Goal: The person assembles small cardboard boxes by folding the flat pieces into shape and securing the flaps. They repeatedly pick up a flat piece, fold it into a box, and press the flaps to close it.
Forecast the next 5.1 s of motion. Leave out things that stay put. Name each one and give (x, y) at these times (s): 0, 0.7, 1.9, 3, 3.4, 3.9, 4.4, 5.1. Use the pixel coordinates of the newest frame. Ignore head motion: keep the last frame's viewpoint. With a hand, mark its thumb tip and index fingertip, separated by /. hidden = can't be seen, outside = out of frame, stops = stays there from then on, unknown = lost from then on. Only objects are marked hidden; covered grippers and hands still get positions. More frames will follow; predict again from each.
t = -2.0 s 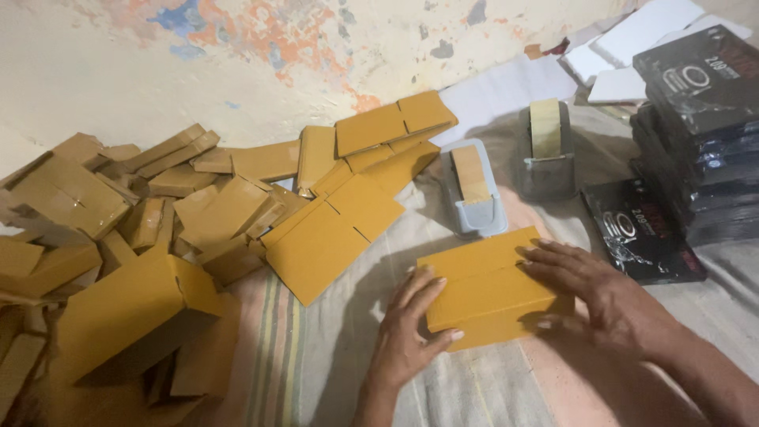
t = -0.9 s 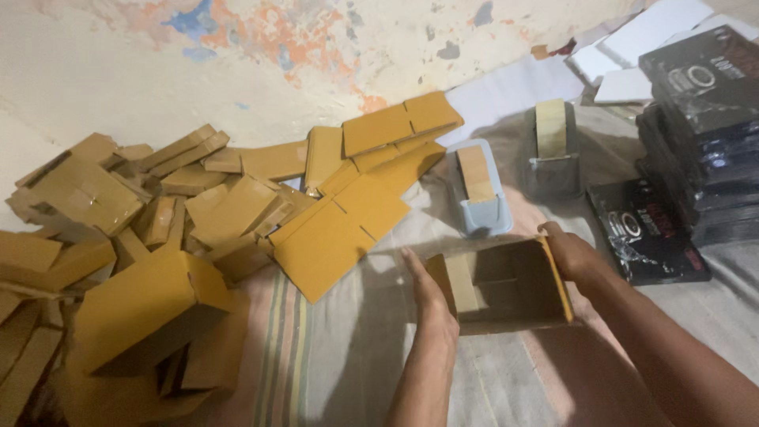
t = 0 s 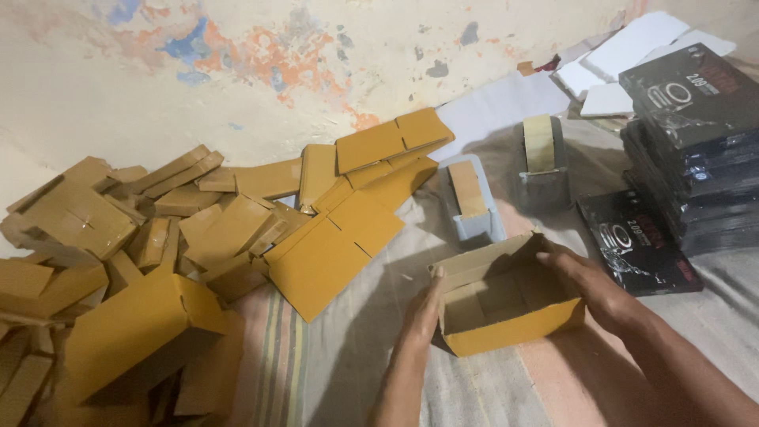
small yellow-brown cardboard box: (508, 294) (506, 293) (507, 298) (504, 298) (505, 299) (505, 304) (505, 308) (503, 312)
left hand: (438, 270)/(441, 282) (438, 266)/(444, 274) (426, 267)/(449, 268) (455, 293)/(439, 275) (454, 289)/(442, 272) (442, 285)/(432, 276) (451, 292)/(434, 280) (475, 297)/(461, 276)
right hand: (552, 255)/(543, 245) (548, 260)/(542, 245) (537, 278)/(536, 252) (550, 278)/(533, 253) (545, 285)/(539, 260) (558, 288)/(539, 273) (547, 281)/(540, 256) (517, 297)/(525, 257)

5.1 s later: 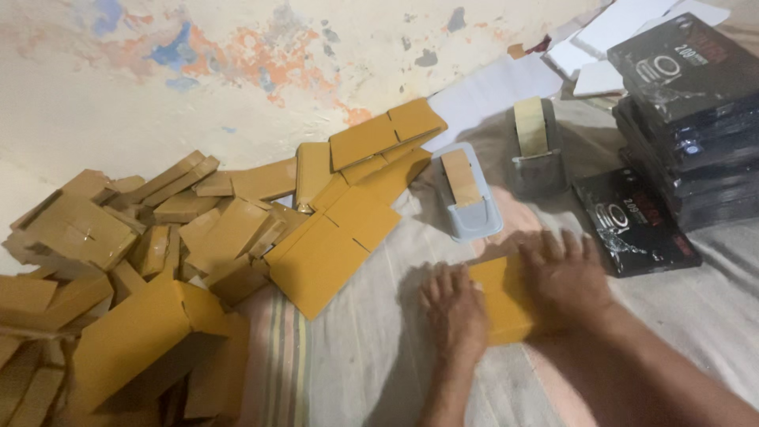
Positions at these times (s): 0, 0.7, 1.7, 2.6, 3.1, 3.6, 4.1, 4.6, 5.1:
left hand: (475, 285)/(461, 265) (469, 273)/(450, 259) (431, 272)/(435, 267) (437, 273)/(436, 273) (504, 266)/(479, 244) (477, 261)/(465, 261) (473, 260)/(471, 258) (489, 281)/(469, 255) (488, 336)/(456, 283)
right hand: (517, 282)/(524, 242) (496, 273)/(516, 240) (451, 319)/(441, 268) (453, 294)/(449, 259) (510, 267)/(523, 232) (493, 267)/(507, 232) (484, 261)/(494, 255) (494, 291)/(499, 246) (538, 335)/(532, 267)

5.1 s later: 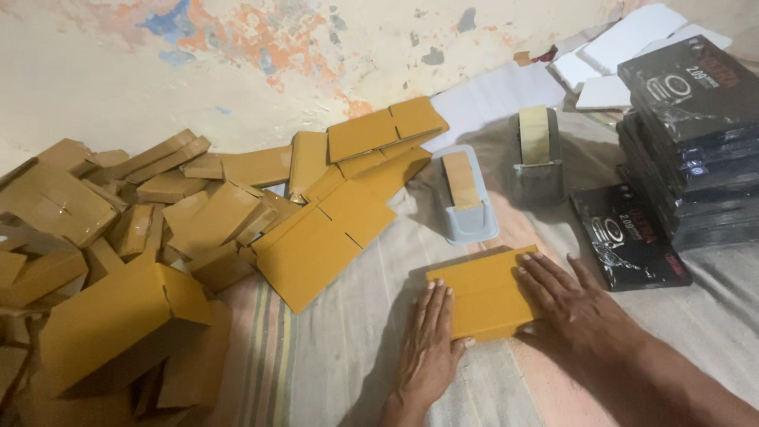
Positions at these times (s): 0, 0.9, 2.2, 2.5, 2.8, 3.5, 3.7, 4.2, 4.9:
left hand: (475, 341)/(446, 286) (492, 342)/(467, 278) (458, 282)/(440, 264) (470, 269)/(453, 271) (476, 279)/(446, 267) (471, 280)/(444, 262) (460, 274)/(447, 266) stops
right hand: (524, 343)/(524, 276) (496, 342)/(489, 269) (485, 269)/(502, 230) (501, 265)/(508, 246) (496, 279)/(508, 246) (500, 282)/(508, 247) (506, 279)/(510, 247) (511, 278)/(508, 249) (487, 283)/(509, 257)

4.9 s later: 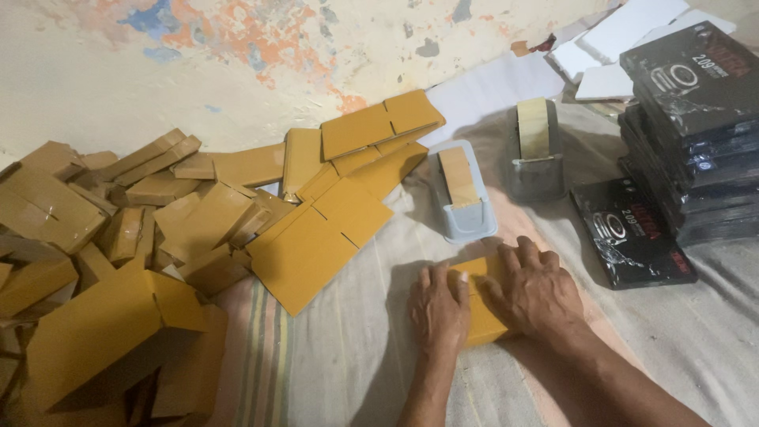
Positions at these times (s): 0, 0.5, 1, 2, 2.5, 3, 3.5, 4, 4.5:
small yellow-brown cardboard box: (489, 300) (488, 299) (481, 298) (501, 310) (484, 293) (498, 295) (214, 368) hidden hidden
small yellow-brown cardboard box: (320, 244) (320, 244) (320, 244) (320, 244) (320, 244) (320, 244) (328, 234) (338, 254) (451, 284)
left hand: (462, 277)/(445, 266) (474, 280)/(444, 265) (463, 281)/(416, 280) (418, 293)/(426, 280) (463, 291)/(424, 268) (388, 291)/(376, 284) (305, 281)/(292, 279) (303, 308)/(307, 304) (353, 367)/(356, 353)
right hand: (487, 281)/(509, 253) (494, 278)/(511, 252) (503, 302)/(527, 252) (526, 305)/(550, 271) (506, 274)/(521, 256) (533, 286)/(536, 255) (430, 334)/(417, 335) (434, 397)/(429, 395) (557, 305)/(559, 278)

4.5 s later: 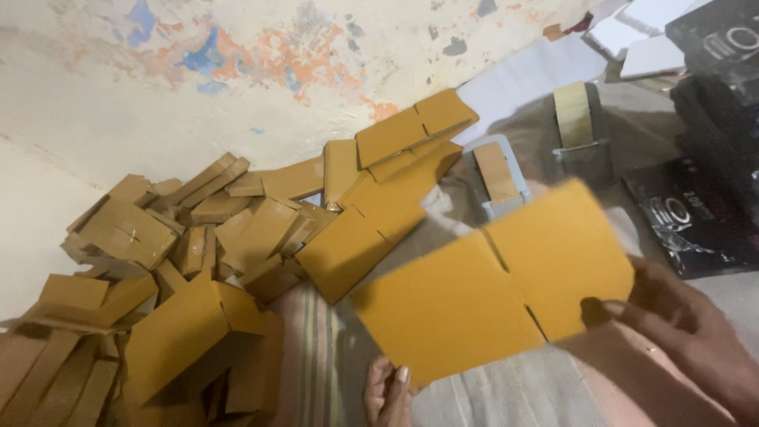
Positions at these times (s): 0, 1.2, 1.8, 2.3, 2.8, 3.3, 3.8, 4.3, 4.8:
small yellow-brown cardboard box: (496, 282) (530, 273) (545, 283) (538, 270) (537, 278) (534, 276) (535, 287) (540, 284) (537, 292)
left hand: (403, 368)/(404, 354) (457, 289)/(447, 273) (422, 313)/(435, 276) (452, 266)/(461, 230) (474, 273)/(455, 244) (490, 283)/(451, 250) (472, 269)/(471, 254) (450, 277)/(452, 246) (437, 311)/(453, 261)
right hand: (615, 299)/(616, 271) (626, 218)/(589, 204) (627, 217)/(601, 216) (587, 215)/(582, 202) (581, 240)/(570, 213) (563, 259)/(603, 205) (591, 228)/(571, 220) (639, 222)/(572, 218) (601, 256)/(573, 226)

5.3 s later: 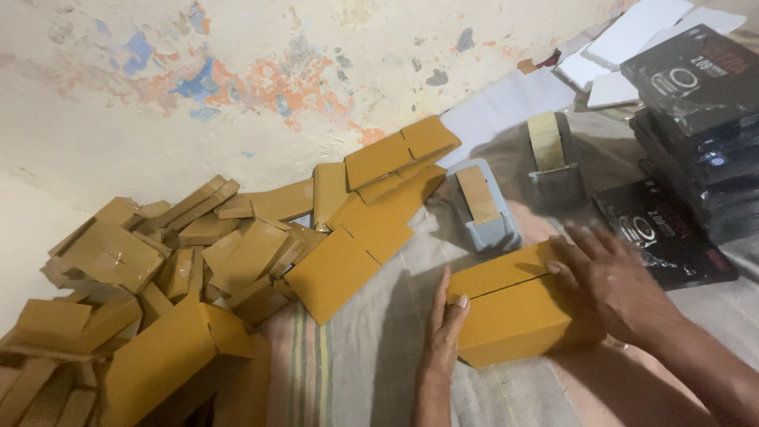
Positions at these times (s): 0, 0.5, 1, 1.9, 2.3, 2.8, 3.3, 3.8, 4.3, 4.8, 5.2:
left hand: (462, 297)/(446, 272) (461, 268)/(457, 253) (503, 269)/(481, 252) (498, 262)/(471, 267) (489, 263)/(482, 273) (462, 268)/(454, 277) (492, 259)/(477, 260) (505, 272)/(500, 265) (492, 285)/(487, 271) (492, 275)/(487, 270) (482, 267)/(473, 270)
right hand: (549, 273)/(550, 240) (445, 346)/(428, 288) (503, 311)/(500, 253) (517, 266)/(532, 230) (498, 273)/(514, 258) (513, 270)/(527, 257) (517, 269)/(533, 267) (515, 261)/(530, 256) (507, 278)/(510, 264) (499, 278)/(506, 265) (507, 278)/(516, 267)

